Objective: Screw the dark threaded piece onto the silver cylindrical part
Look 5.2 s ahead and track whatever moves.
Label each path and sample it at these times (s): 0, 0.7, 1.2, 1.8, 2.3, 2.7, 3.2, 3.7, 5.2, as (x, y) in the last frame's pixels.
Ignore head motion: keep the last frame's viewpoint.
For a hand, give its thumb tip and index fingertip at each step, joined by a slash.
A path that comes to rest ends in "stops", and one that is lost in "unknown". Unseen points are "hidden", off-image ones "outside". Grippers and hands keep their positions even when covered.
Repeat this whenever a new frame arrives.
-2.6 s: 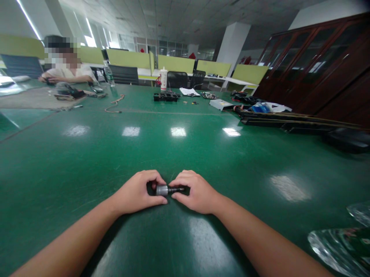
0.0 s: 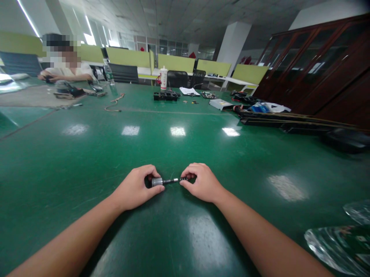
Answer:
silver cylindrical part with shaft: (158, 182) (163, 187) (163, 187) (163, 188) (164, 188) (163, 187) (161, 185) (160, 185) (163, 187)
dark threaded piece: (185, 178) (176, 186) (175, 188) (175, 189) (176, 188) (177, 188) (178, 187) (180, 185) (176, 188)
left hand: (163, 187)/(158, 184) (167, 195)/(165, 186) (164, 195)/(164, 186) (165, 195)/(164, 187) (165, 195)/(164, 188) (165, 193)/(164, 187) (164, 192)/(163, 186) (163, 190)/(161, 185) (165, 194)/(166, 187)
right hand: (181, 182)/(182, 181) (174, 192)/(171, 187) (173, 193)/(170, 188) (172, 194)/(171, 190) (173, 193)/(175, 190) (176, 192)/(177, 190) (177, 191)/(178, 189) (178, 189)/(178, 188) (174, 193)/(170, 189)

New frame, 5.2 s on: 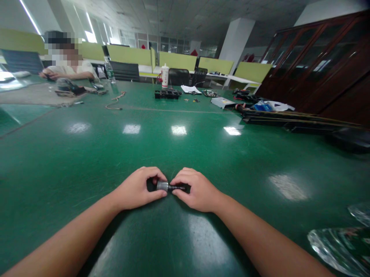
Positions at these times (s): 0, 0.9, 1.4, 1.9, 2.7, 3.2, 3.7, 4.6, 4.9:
dark threaded piece: (176, 187) (176, 187) (175, 187) (176, 187) (178, 184) (180, 182) (186, 179) (175, 186) (175, 186)
left hand: (165, 193)/(166, 185) (166, 194)/(163, 188) (166, 194)/(163, 188) (165, 193)/(163, 187) (164, 189)/(160, 183) (164, 189)/(160, 183) (163, 188)/(158, 183) (166, 191)/(164, 186) (166, 194)/(165, 186)
right hand: (174, 192)/(170, 188) (172, 192)/(171, 188) (174, 192)/(173, 190) (176, 191)/(174, 189) (177, 187)/(177, 186) (180, 187)/(179, 186) (184, 182)/(184, 181) (175, 190)/(172, 187) (173, 192)/(171, 187)

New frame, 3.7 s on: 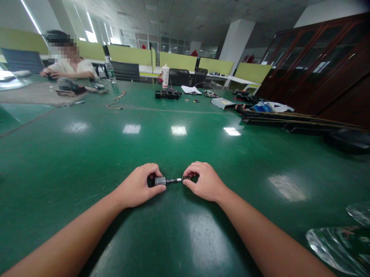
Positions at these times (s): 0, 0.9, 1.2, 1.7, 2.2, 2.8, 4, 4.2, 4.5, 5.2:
dark threaded piece: (187, 178) (176, 185) (177, 185) (176, 186) (177, 186) (177, 186) (178, 185) (179, 185) (183, 181) (180, 179)
right hand: (185, 181)/(184, 180) (176, 189)/(173, 186) (174, 190)/(172, 186) (174, 191)/(171, 187) (175, 191)/(172, 188) (176, 191)/(173, 187) (177, 190)/(177, 188) (178, 189)/(178, 187) (180, 185)/(180, 183) (179, 183)/(177, 180)

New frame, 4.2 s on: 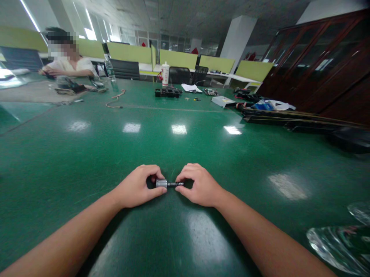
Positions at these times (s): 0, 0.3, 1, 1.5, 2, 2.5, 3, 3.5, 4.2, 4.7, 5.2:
dark threaded piece: (178, 184) (182, 180) (180, 178) (176, 183) (176, 185) (176, 185) (176, 185) (177, 185) (182, 181) (186, 174) (177, 183)
left hand: (166, 189)/(162, 184) (164, 186)/(162, 181) (164, 187)/(162, 180) (167, 187)/(165, 183) (168, 193)/(165, 184) (167, 190)/(165, 184) (167, 191)/(164, 184) (166, 190)/(164, 184) (164, 186)/(161, 181) (162, 182)/(159, 178) (168, 192)/(166, 185)
right hand: (177, 188)/(177, 186) (179, 184)/(179, 182) (178, 182)/(176, 179) (175, 188)/(172, 185) (174, 189)/(170, 186) (174, 189)/(171, 187) (176, 189)/(173, 187) (176, 189)/(176, 187) (180, 185)/(179, 183) (182, 178)/(182, 176) (175, 188)/(172, 185)

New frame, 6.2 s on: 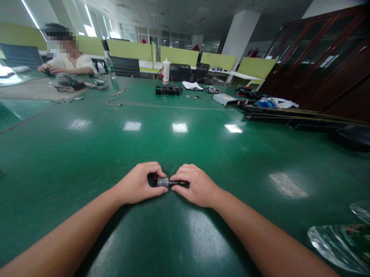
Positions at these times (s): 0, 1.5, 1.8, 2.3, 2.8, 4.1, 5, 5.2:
dark threaded piece: (175, 183) (175, 183) (176, 183) (180, 180) (184, 177) (175, 182) (174, 179) (174, 178)
right hand: (172, 188)/(169, 183) (174, 188)/(174, 185) (175, 188)/(174, 186) (178, 184)/(178, 182) (181, 180)/(180, 178) (178, 185)/(172, 177) (172, 185)/(169, 179) (171, 184)/(168, 178)

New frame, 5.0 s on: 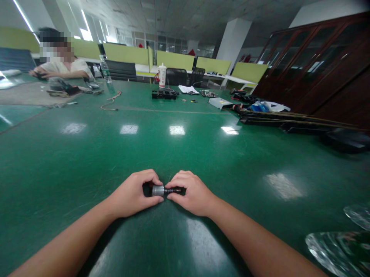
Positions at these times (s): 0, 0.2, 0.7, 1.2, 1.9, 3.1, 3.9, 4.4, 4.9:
right hand: (168, 196)/(165, 191) (168, 195)/(164, 190) (170, 195)/(166, 189) (172, 195)/(167, 189) (171, 195)/(169, 190) (173, 192)/(172, 189) (173, 191)/(170, 184) (170, 192)/(168, 188) (169, 192)/(166, 187)

